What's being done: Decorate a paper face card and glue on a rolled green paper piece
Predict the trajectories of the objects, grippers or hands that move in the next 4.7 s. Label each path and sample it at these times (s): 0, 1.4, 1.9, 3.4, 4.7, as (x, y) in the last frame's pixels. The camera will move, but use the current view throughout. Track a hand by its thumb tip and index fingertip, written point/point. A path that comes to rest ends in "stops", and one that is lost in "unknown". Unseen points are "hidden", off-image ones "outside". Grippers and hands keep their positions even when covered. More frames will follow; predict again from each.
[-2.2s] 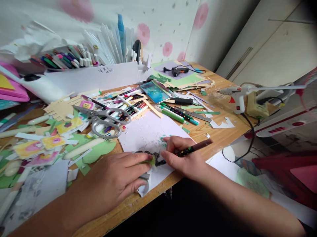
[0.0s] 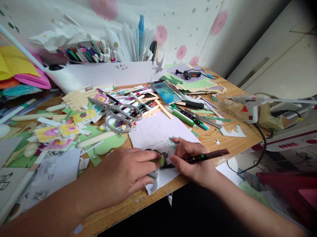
left hand: (154, 177)/(161, 171) (152, 178)/(155, 175) (151, 179)/(155, 176) (150, 179)/(154, 175) (149, 177)/(155, 173)

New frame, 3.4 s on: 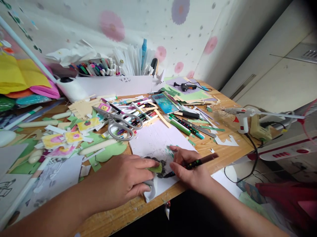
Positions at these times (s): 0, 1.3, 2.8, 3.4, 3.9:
black and brown brush pen: (195, 164) (195, 162) (216, 165) (201, 145) (201, 163)
green paper card with black scalloped border: (157, 168) (157, 167) (171, 179) (171, 179) (167, 170)
small grey pen cap: (149, 182) (148, 182) (129, 182) (148, 202) hidden
left hand: (149, 186)/(152, 183) (148, 184)/(154, 181) (135, 182)/(137, 178) (152, 199)/(153, 201) (157, 193)/(160, 193)
right hand: (170, 164)/(182, 171) (171, 161)/(184, 170) (194, 171)/(189, 169) (180, 148)/(184, 149) (178, 159)/(187, 166)

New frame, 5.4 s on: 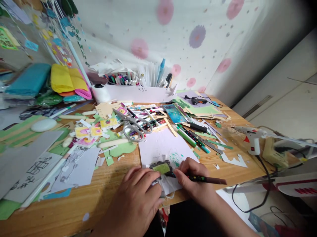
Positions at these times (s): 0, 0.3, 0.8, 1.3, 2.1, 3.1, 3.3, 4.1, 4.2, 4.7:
black and brown brush pen: (198, 178) (200, 178) (200, 176) (197, 177) (199, 179) (197, 189) (197, 188) (197, 185) (197, 185) (202, 181)
right hand: (176, 171)/(186, 179) (176, 170)/(186, 179) (176, 170)/(186, 179) (175, 170)/(184, 179) (173, 173)/(182, 181) (172, 177)/(181, 186) (172, 177)/(182, 186) (173, 179)/(183, 186) (173, 179)/(183, 186) (176, 174)/(187, 182)

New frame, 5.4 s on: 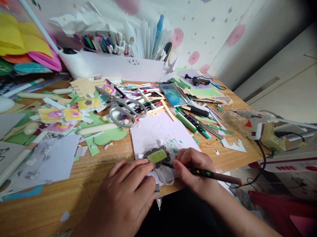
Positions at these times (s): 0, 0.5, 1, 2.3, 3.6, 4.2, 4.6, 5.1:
black and brown brush pen: (202, 173) (195, 178) (194, 178) (202, 166) (214, 158) (185, 214) (210, 228) hidden
green paper card with black scalloped border: (158, 156) (157, 158) (158, 158) (158, 157) (160, 159) (156, 156) (161, 171) (172, 184)
small grey pen cap: (157, 188) hidden hidden (154, 187) (132, 180) (134, 179) (121, 185) (108, 204)
left hand: (152, 184)/(154, 187) (151, 184)/(154, 188) (151, 184)/(155, 186) (151, 184)/(155, 188) (132, 181)/(140, 182) (137, 180)/(141, 172) (125, 188)/(129, 178) (98, 227)/(112, 191)
right hand: (175, 161)/(187, 172) (168, 170)/(180, 176) (169, 168)/(180, 176) (177, 156)/(187, 167) (192, 145)/(198, 156) (168, 201)/(161, 195) (183, 199)/(177, 206) unknown

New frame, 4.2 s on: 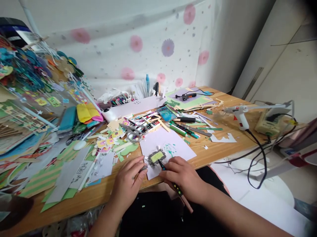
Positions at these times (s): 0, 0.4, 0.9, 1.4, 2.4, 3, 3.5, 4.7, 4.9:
black and brown brush pen: (176, 188) (183, 187) (160, 140) (147, 133) (183, 139) (177, 154) (171, 158) (167, 161) (166, 162)
green paper card with black scalloped border: (157, 157) (159, 163) (146, 153) (139, 164) (155, 153) stops
small grey pen cap: (143, 169) (136, 170) (129, 173) hidden hidden hidden hidden hidden hidden
left hand: (144, 169)/(148, 165) (137, 171)/(140, 168) (125, 178)/(131, 171) (97, 197)/(133, 184) (141, 187)/(147, 178) (145, 172)/(152, 166) stops
right hand: (163, 179)/(159, 177) (166, 172)/(164, 177) (136, 152)/(137, 143) (122, 149)/(126, 136) (171, 140)/(165, 138) (162, 154)/(167, 157) (160, 157)/(163, 160) (159, 160)/(160, 162) (157, 161)/(158, 163)

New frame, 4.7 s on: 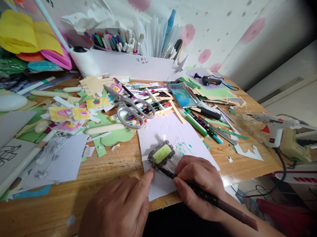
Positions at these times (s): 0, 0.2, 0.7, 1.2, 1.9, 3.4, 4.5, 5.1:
black and brown brush pen: (202, 194) (200, 194) (196, 190) (192, 196) (186, 193) (207, 198) (204, 200) (200, 201)
left hand: (144, 188)/(154, 173) (144, 189)/(152, 174) (143, 189)/(152, 177) stops
right hand: (179, 178)/(186, 191) (175, 181)/(182, 192) (172, 180)/(178, 188) (170, 179)/(173, 188) (165, 180)/(167, 186) (181, 181)/(182, 186) (179, 185)/(185, 199) (178, 187)/(183, 201)

